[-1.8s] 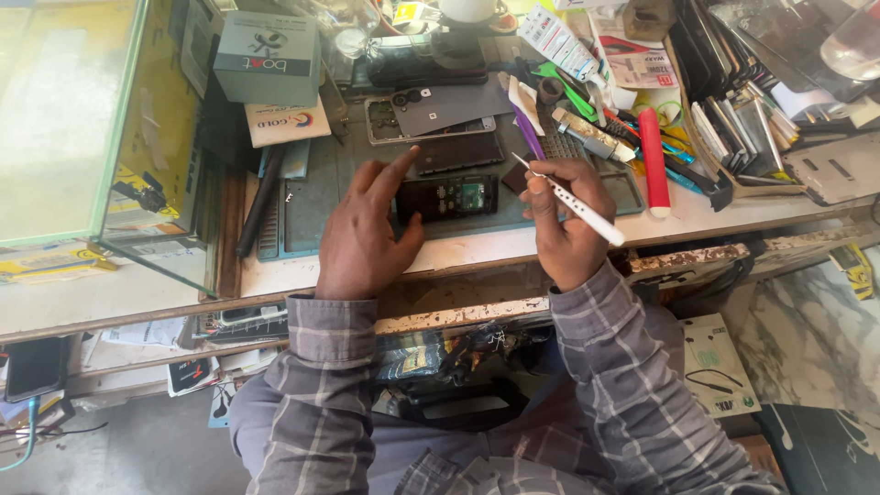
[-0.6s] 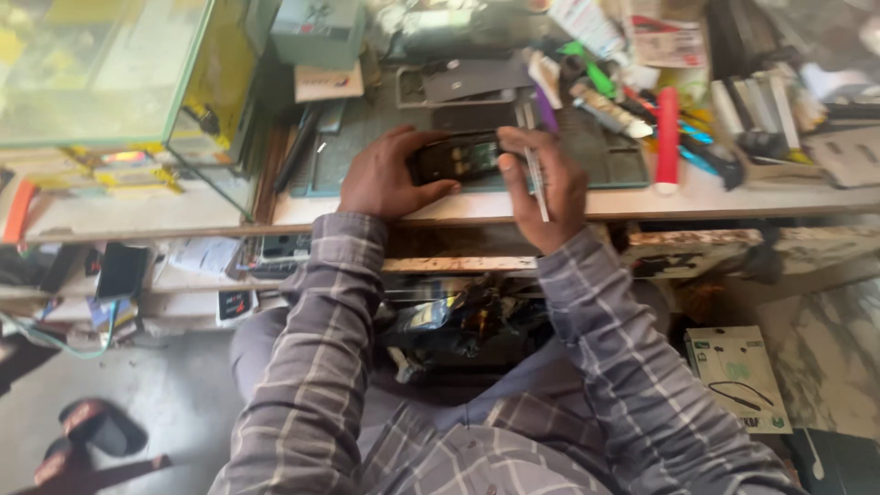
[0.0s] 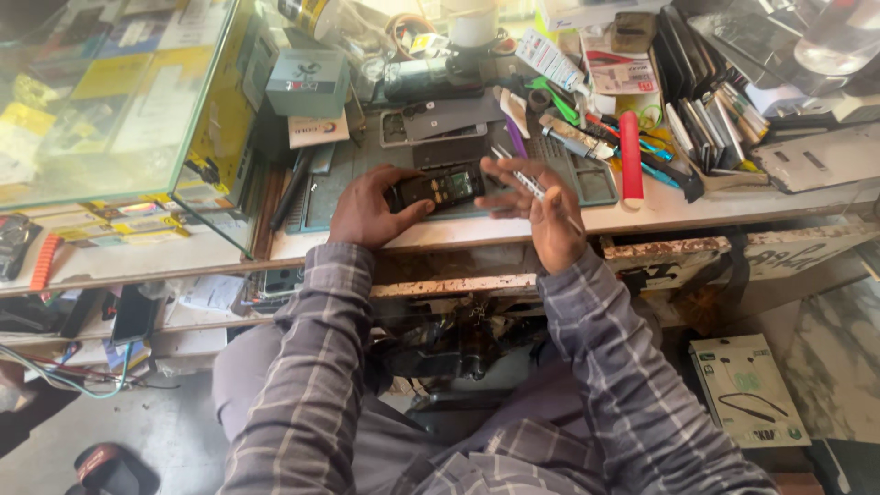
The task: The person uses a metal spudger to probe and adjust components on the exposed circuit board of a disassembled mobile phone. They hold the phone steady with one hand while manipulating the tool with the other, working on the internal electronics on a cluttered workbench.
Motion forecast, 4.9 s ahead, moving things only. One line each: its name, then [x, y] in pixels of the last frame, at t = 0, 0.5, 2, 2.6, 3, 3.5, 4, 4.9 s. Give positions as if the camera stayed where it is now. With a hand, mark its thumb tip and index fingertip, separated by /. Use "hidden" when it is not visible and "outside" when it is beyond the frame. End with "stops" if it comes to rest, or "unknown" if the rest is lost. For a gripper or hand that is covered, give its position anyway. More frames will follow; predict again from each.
metal tweezers: [533, 188] [516, 233] [516, 124] [545, 21] [530, 32] [463, 108] [474, 96] [484, 64]
black phone with exposed circuit board: [437, 190] [440, 190] [448, 199] [437, 194] [439, 202] [436, 210] [429, 201] [432, 196]
left hand: [429, 208]/[416, 176] [440, 217]/[413, 181] [421, 224]/[414, 190] [417, 220]/[412, 180] [404, 211]/[409, 192] [402, 220]/[387, 217] [400, 211]/[387, 195] [400, 206]/[392, 188]
right hand: [553, 190]/[506, 163] [495, 244]/[482, 211] [486, 93]/[486, 83] [623, 3]/[535, 13] [499, 17]/[477, 32] [429, 110]/[433, 104] [445, 96]/[448, 89] [449, 83]/[456, 89]

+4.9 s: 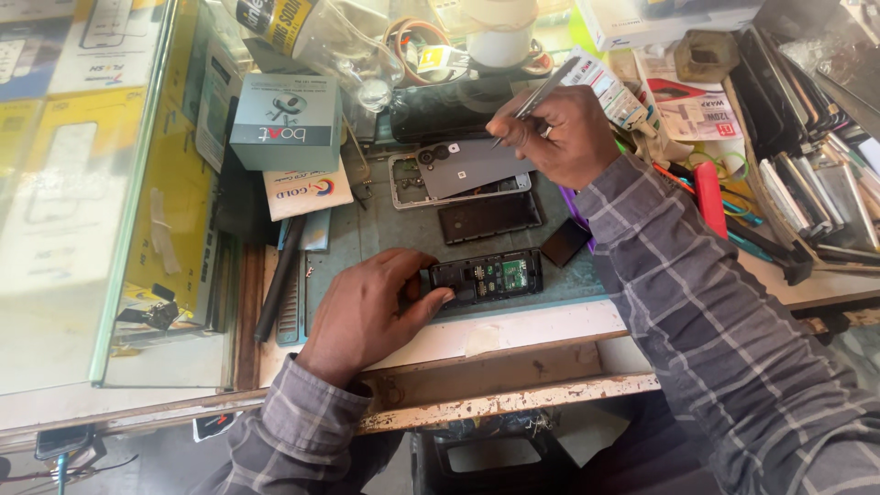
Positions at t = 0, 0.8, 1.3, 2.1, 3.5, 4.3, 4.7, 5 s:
metal tweezers: [538, 99] [518, 129] [516, 136] [517, 135] [522, 134] stops
right hand: [492, 126]/[496, 128] [490, 141]/[490, 127] [487, 151]/[494, 141] [489, 149]/[495, 142] [489, 151]/[495, 144] stops

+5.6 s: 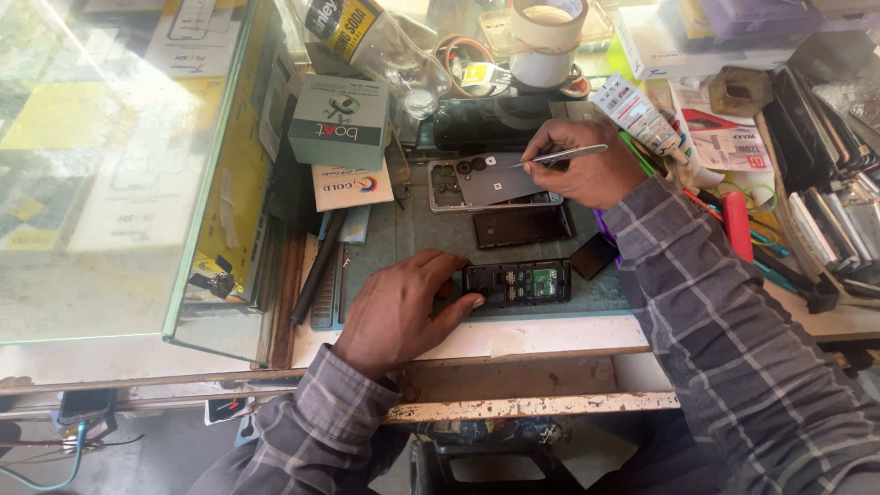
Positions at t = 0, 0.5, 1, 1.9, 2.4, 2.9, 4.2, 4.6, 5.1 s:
metal tweezers: [561, 157] [560, 158] [562, 155] [563, 155] [583, 137] [548, 156] [561, 150] [523, 185] [513, 203]
right hand: [529, 169]/[535, 162] [528, 169]/[533, 164] [529, 166]/[534, 159] [530, 165]/[537, 158] [546, 124]/[534, 120] [535, 168]/[528, 161] [530, 143]/[528, 152] [496, 197]/[481, 183] [492, 215]/[492, 208]

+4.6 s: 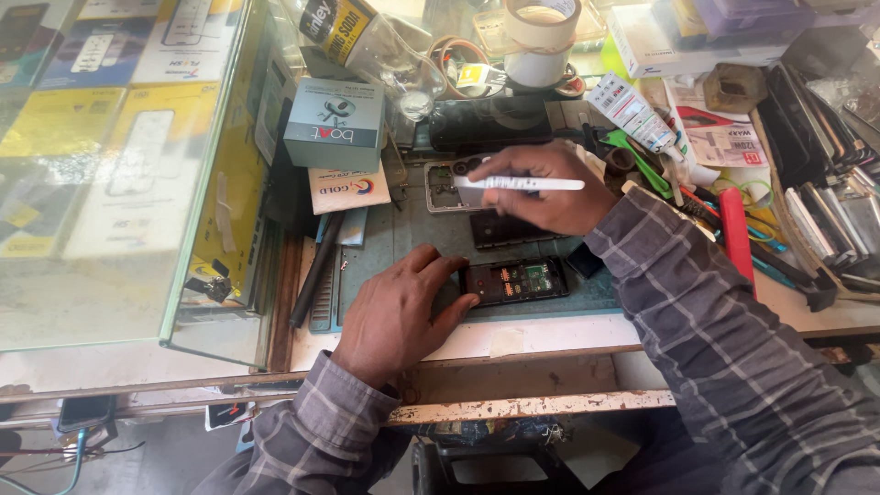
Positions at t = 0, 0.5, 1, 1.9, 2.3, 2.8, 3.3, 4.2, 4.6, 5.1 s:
metal tweezers: [520, 183] [511, 200] [512, 200] [512, 201] [510, 204] [509, 204] [517, 199] [510, 232] [509, 231] [605, 141]
left hand: [471, 300]/[458, 264] [470, 302]/[460, 264] [471, 301]/[460, 264] [471, 302]/[460, 262] [471, 301]/[460, 263] [471, 301]/[460, 264] [468, 304]/[458, 265] [450, 280]/[440, 259] [445, 278]/[441, 273] [446, 272]/[430, 280]
right hand: [493, 195]/[478, 181] [489, 213]/[489, 206] [482, 212]/[485, 209] [482, 212]/[488, 210] [482, 216]/[486, 212] [480, 215]/[488, 210] [485, 213]/[489, 210] [494, 250]/[483, 245] [497, 249]/[481, 247] [565, 121]/[579, 71]

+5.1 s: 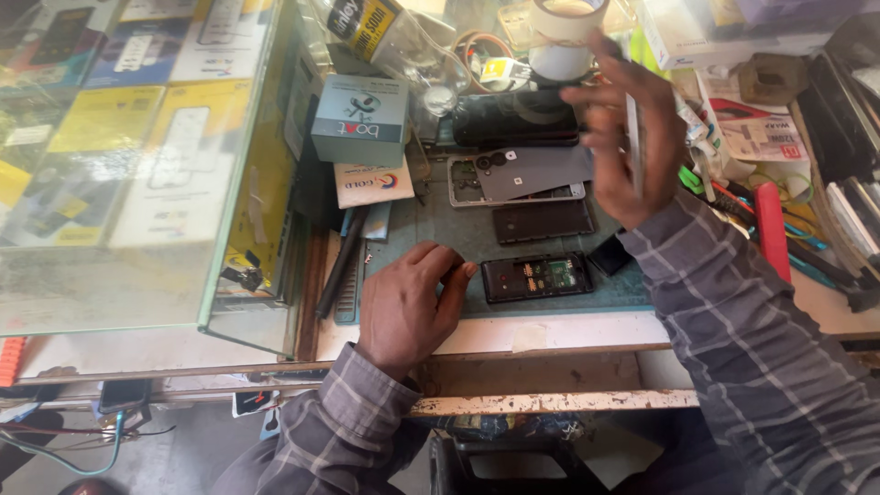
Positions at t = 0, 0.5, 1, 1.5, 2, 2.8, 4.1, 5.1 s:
metal tweezers: [634, 135] [561, 164] [565, 168] [629, 132] [586, 168] [548, 178] [616, 128] [589, 157]
left hand: [469, 267]/[452, 274] [469, 280]/[460, 267] [472, 287]/[463, 275] [455, 288]/[465, 273] [480, 286]/[464, 270] [480, 291]/[462, 267] [481, 289]/[463, 268] [466, 260]/[454, 211]
right hand: [592, 114]/[609, 63] [540, 157]/[515, 136] [529, 175]/[515, 156] [578, 104]/[582, 120] [547, 155]/[541, 149] [515, 212]/[526, 195] [583, 132]/[548, 106] [550, 187]/[568, 185]

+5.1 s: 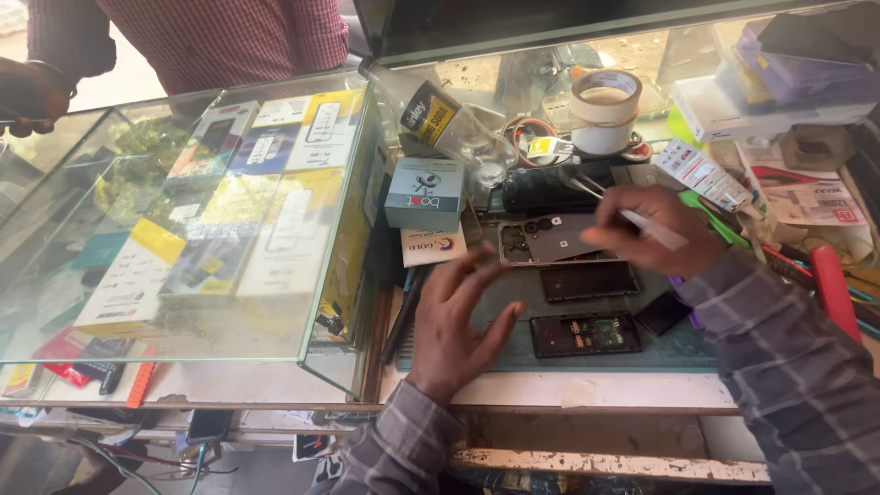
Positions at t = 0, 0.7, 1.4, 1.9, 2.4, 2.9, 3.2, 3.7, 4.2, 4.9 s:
metal tweezers: [630, 216] [596, 241] [606, 258] [605, 240] [599, 261] [592, 240] [582, 244] [583, 245] [582, 256] [583, 255]
black phone with exposed circuit board: [584, 334] [581, 331] [576, 322] [564, 313] [558, 313] stops
left hand: [516, 307]/[506, 263] [541, 341]/[522, 306] [545, 349]/[526, 305] [535, 340]/[516, 290] [536, 337]/[514, 295] [531, 332]/[508, 287] stops
right hand: [594, 242]/[612, 240] [574, 291]/[578, 261] [585, 295]/[591, 281] [598, 226]/[566, 239] [579, 286]/[568, 279] [575, 271]/[571, 277] [566, 272]/[568, 280] [565, 270]/[579, 282] [566, 284]/[572, 287] [565, 284]/[570, 290]

